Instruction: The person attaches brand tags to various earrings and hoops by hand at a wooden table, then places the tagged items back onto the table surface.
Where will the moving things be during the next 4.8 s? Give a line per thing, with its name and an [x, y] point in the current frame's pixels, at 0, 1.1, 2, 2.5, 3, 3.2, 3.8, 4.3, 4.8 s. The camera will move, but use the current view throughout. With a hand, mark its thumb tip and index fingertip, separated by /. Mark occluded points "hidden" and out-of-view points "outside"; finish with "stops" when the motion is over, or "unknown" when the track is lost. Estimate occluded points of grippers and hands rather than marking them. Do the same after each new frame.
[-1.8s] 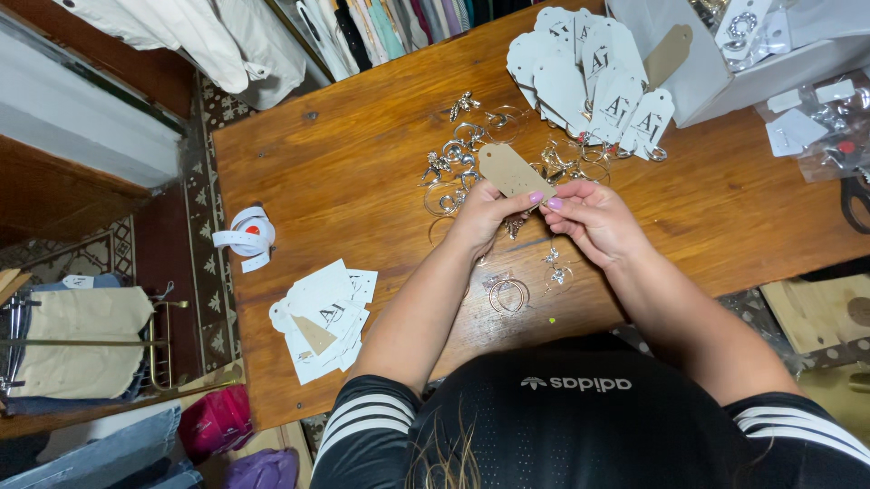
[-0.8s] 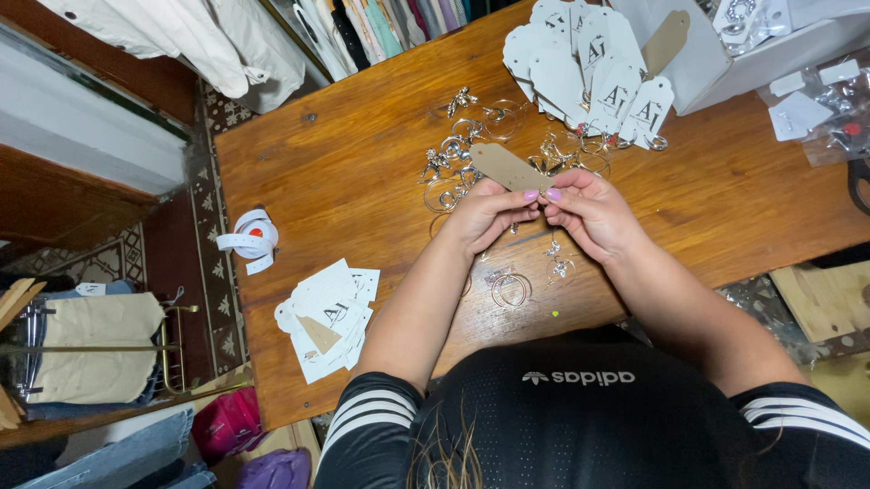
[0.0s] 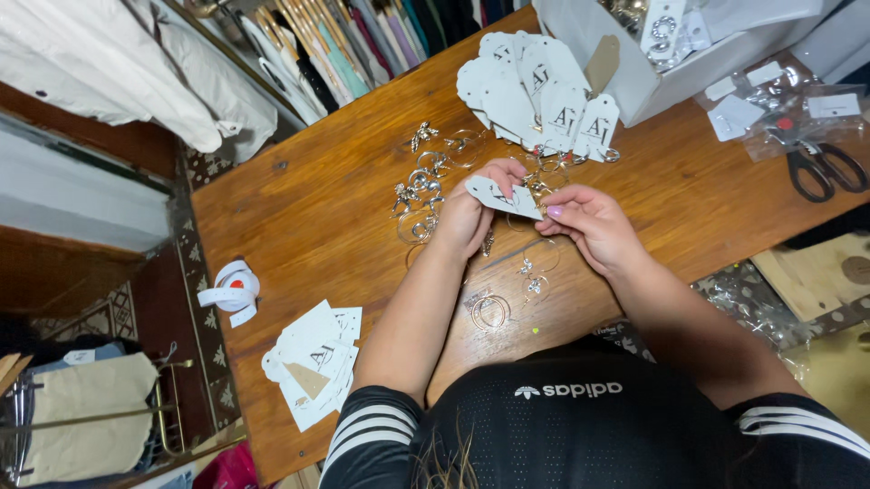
white brand tag with brown back and earrings: [503, 198] [588, 84] stops
plain white punched earring tag: [310, 333] [310, 333] [310, 333] [310, 333] [310, 333] [315, 331] [487, 212] [595, 149] [500, 84]
left hand: [503, 187]/[512, 196] [580, 82]/[582, 53] [471, 181]/[469, 165] [403, 160]/[399, 150] [325, 331]/[290, 303] [330, 346]/[296, 320] [477, 207]/[479, 199] [563, 165]/[570, 161] [479, 108]/[481, 108]
right hand: [553, 208]/[548, 197] [638, 152]/[645, 143] [629, 161]/[631, 152] [626, 165]/[630, 155] [622, 165]/[624, 160] [619, 165]/[622, 160] [563, 201]/[561, 170] [585, 189]/[589, 178] [592, 184]/[593, 171]

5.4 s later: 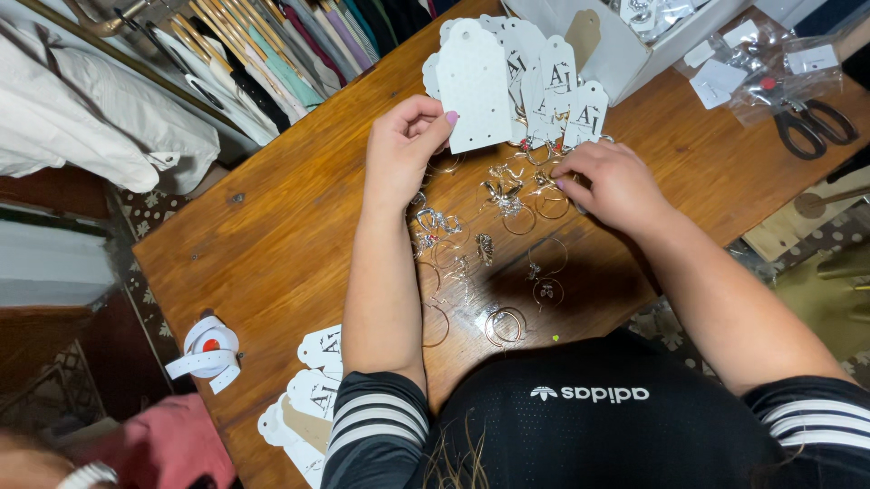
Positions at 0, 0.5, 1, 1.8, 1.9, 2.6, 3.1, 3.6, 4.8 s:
plain white punched earring tag: [474, 87] [449, 79] [434, 85] [441, 78] [437, 77] [486, 90] [556, 122] [551, 126] [563, 120]
long silver rhinestone earring: hidden hidden hidden hidden hidden [545, 155] [535, 184] [531, 175] [550, 170]
left hand: [453, 118]/[452, 118] [431, 104]/[428, 112] [412, 99]/[412, 105] [428, 105]/[421, 113] [426, 106]/[417, 116] [460, 118]/[462, 92] [534, 157]/[543, 137] [535, 156]/[541, 141] [540, 162]/[550, 147]
right hand: [558, 185]/[559, 177] [558, 189]/[558, 185] [549, 185]/[546, 184] [444, 210]/[450, 204] [450, 206]/[454, 207] [551, 151]/[542, 129] [540, 161]/[541, 155] [551, 156]/[549, 152] [556, 160]/[553, 149]

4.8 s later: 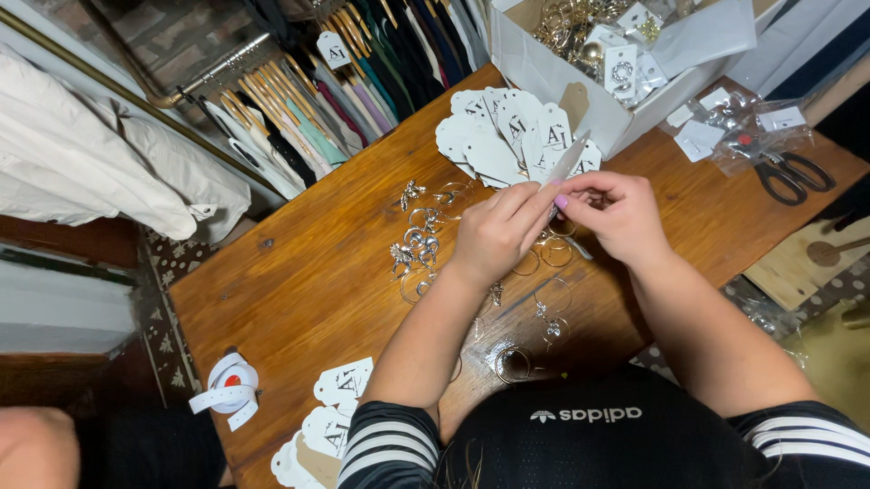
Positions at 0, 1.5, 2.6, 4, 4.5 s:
plain white punched earring tag: [564, 166] [579, 173] [600, 244] [569, 217] [536, 211]
long silver rhinestone earring: [556, 211] [591, 187] hidden [589, 219] [544, 218]
left hand: [546, 201]/[554, 189] [559, 207]/[573, 199] [576, 228]/[589, 217] [549, 211]/[555, 202] [525, 195]/[523, 199]
right hand: [561, 202]/[558, 192] [595, 173]/[600, 168] [609, 227]/[601, 207] [585, 201]/[595, 182] [578, 235]/[573, 205]

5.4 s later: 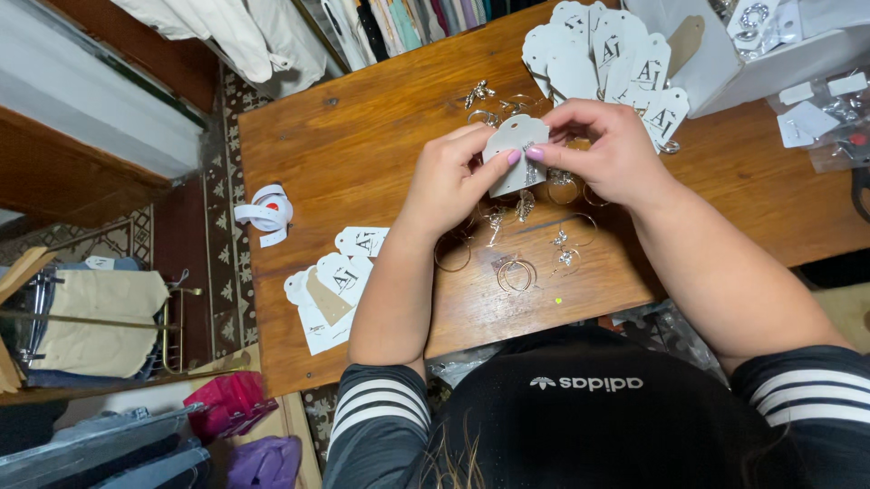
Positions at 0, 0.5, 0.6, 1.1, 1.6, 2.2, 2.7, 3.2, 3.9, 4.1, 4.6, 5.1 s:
plain white punched earring tag: [517, 153] [501, 151] [483, 146] [484, 142] [529, 132] [553, 117] [563, 139] [560, 150] [611, 154] [624, 153] [662, 138] [646, 153]
long silver rhinestone earring: [531, 164] [516, 159] [500, 151] [498, 147] [543, 141] hidden hidden hidden hidden hidden hidden hidden
long silver rhinestone earring: hidden hidden hidden hidden [566, 150] [562, 148] [565, 172] [569, 175] [633, 164] [641, 168] [645, 188] [645, 186]
left hand: [515, 152]/[510, 154] [497, 149]/[496, 146] [480, 142]/[479, 131] [472, 133]/[488, 115] [516, 133]/[530, 124] [550, 142]/[557, 128] [556, 167]/[566, 153] [566, 169]/[571, 160] [629, 152]/[630, 146] [643, 151]/[642, 143] [647, 159]/[659, 152] [650, 161]/[658, 156]
right hand: [531, 154]/[537, 132] [539, 154]/[542, 139] [561, 163]/[563, 154] [561, 178]/[569, 175] [573, 134]/[575, 125] [568, 145]/[566, 127] [571, 170]/[567, 153] [571, 168]/[576, 163] [629, 161]/[645, 143] [641, 161]/[653, 147] [660, 170]/[658, 163] [663, 175]/[661, 168]

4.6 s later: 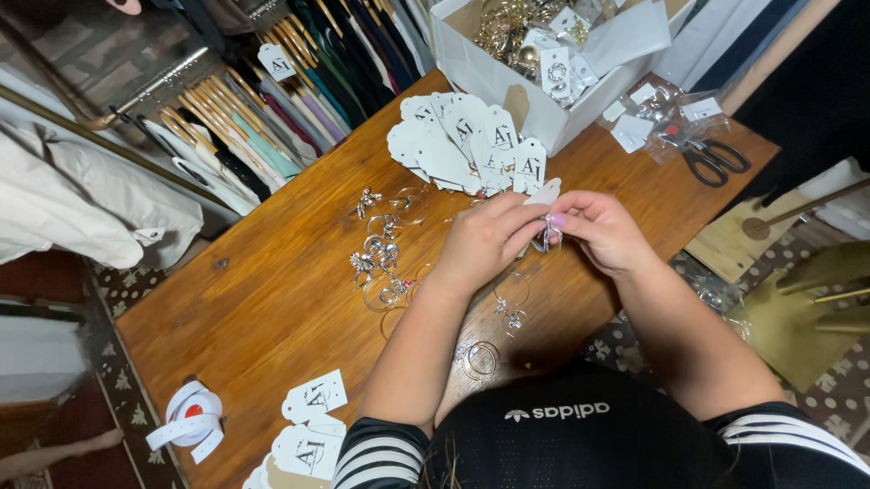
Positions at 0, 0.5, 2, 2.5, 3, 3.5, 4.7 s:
plain white punched earring tag: [542, 200] [536, 216] [525, 214] [538, 206] [543, 196] [553, 207] [558, 223]
long silver rhinestone earring: hidden hidden [541, 211] [549, 208] [556, 206] [564, 203] [568, 205]
long silver rhinestone earring: [548, 235] [547, 234] [512, 221] [523, 226] [529, 224] [533, 226] [556, 238]
left hand: [540, 221]/[546, 211] [543, 222]/[547, 214] [511, 208]/[512, 194] [527, 199]/[524, 184] [531, 203]/[530, 187] [533, 204]/[534, 188] [536, 220]/[534, 218]
right hand: [552, 217]/[547, 211] [556, 220]/[551, 214] [545, 215]/[549, 209] [527, 211]/[530, 205] [532, 206]/[539, 201] [537, 203]/[550, 184] [557, 219]/[553, 178]

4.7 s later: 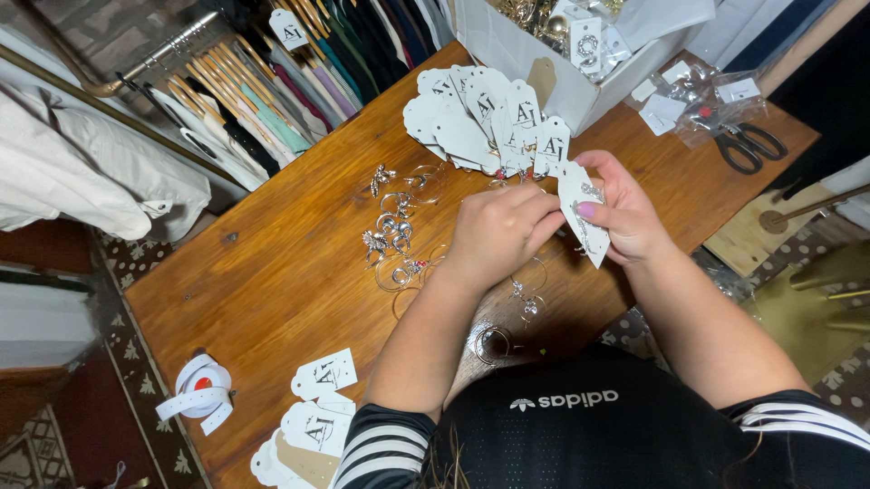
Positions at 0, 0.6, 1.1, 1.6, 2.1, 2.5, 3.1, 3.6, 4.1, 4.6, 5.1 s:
plain white punched earring tag: [583, 213] [590, 219] [589, 221] [589, 211] [574, 206] [579, 232] [582, 234] [563, 205] [517, 116] [526, 128] [526, 128]
long silver rhinestone earring: [593, 194] hidden hidden [604, 200] [586, 213] [581, 211] [572, 208] [566, 206] [525, 114] [535, 127] [535, 127]
long silver rhinestone earring: [580, 228] [592, 238] [592, 240] [580, 231] [559, 223] [575, 252] [577, 253] [543, 220] [500, 135] [506, 138] [506, 138]
left hand: [563, 210]/[561, 207] [576, 222]/[568, 214] [572, 217]/[572, 220] [564, 212]/[571, 207] [555, 188]/[566, 196] [567, 213]/[577, 208] [570, 213]/[575, 213] [547, 192]/[542, 193] [502, 94]/[500, 92] [419, 176]/[417, 162] [283, 397]/[281, 392]
right hand: [581, 208]/[578, 165] [583, 212]/[568, 198] [583, 212]/[573, 198] [577, 206]/[578, 177] [585, 202]/[589, 187] [583, 215]/[576, 208] [583, 213]/[581, 209] [577, 209]/[582, 196] [578, 237]/[579, 221] [573, 236]/[571, 222] [521, 232]/[518, 221]

